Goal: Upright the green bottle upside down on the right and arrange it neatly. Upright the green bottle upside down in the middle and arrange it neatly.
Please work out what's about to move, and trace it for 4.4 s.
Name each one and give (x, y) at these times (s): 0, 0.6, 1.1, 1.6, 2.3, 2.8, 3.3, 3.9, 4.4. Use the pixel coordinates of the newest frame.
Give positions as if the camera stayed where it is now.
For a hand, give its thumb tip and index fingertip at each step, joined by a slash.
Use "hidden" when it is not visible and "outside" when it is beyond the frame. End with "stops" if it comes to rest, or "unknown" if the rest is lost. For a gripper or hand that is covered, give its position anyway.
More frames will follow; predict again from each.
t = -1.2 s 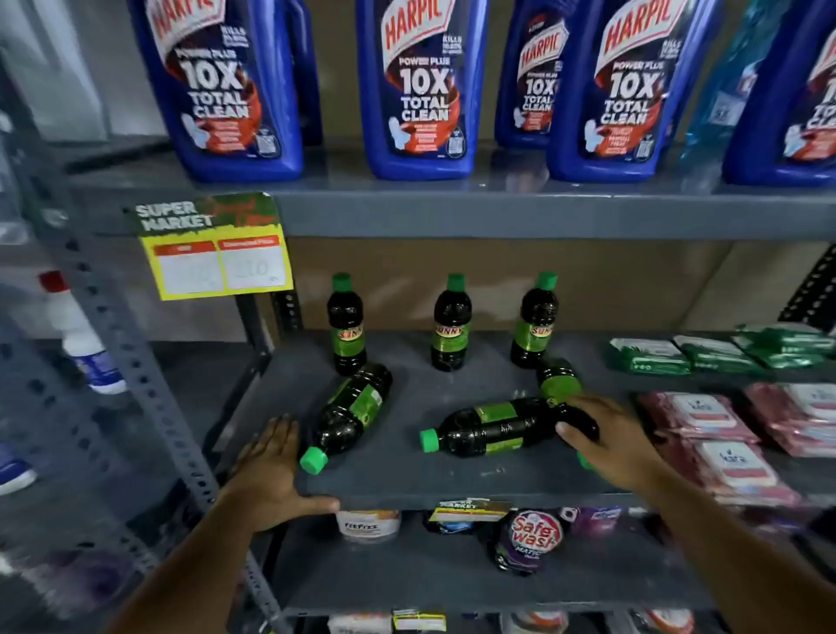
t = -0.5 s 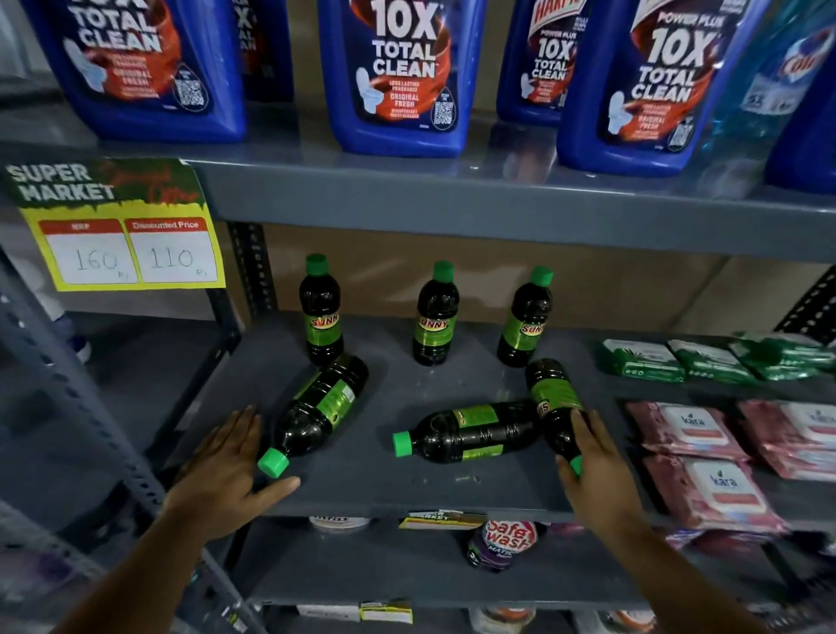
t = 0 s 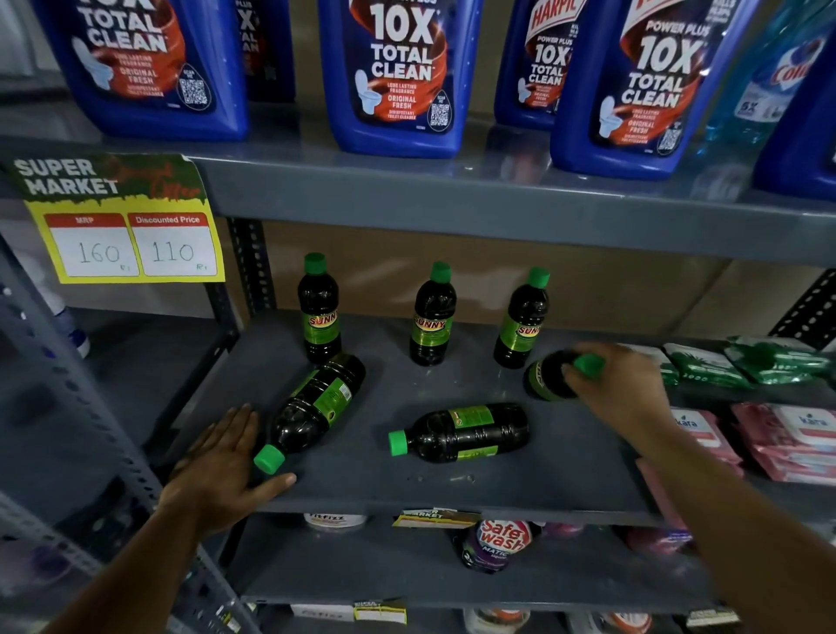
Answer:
dark Sunny bottle with green cap: (464, 433) (464, 433) (464, 433) (464, 433) (464, 433) (457, 432) (453, 369) (445, 366) (443, 363)
right hand: (568, 371)/(575, 352) (552, 316)/(563, 310) (497, 390)/(480, 346) (453, 461)/(452, 386) (541, 343)/(563, 334) (462, 467)/(445, 397) (439, 382)/(463, 355) (422, 400)/(458, 359) (394, 418)/(422, 377)

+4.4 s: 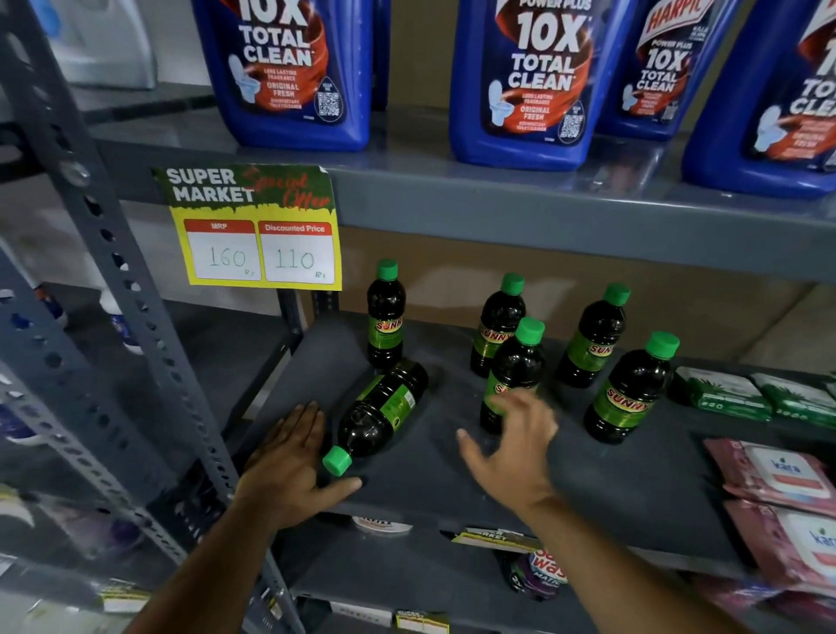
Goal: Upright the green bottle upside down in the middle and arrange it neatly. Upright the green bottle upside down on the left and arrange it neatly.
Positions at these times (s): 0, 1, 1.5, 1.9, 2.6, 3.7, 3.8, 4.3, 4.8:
dark Sunny bottle with green cap: (513, 378) (513, 378) (513, 378) (513, 378) (513, 378) (512, 434) stops
dark Sunny bottle with green cap: (380, 413) (386, 367) (385, 366) (385, 367) (362, 439) stops
left hand: (356, 475)/(317, 405) (345, 462)/(318, 405) (337, 454)/(317, 406) (325, 445)/(317, 406) stops
right hand: (461, 431)/(491, 392) (374, 382)/(399, 344) (368, 406)/(396, 360) (373, 413)/(391, 373) (348, 494)/(375, 433) (476, 474)/(517, 441) (474, 479)/(517, 445) (587, 412)/(658, 405) (591, 415)/(620, 406)

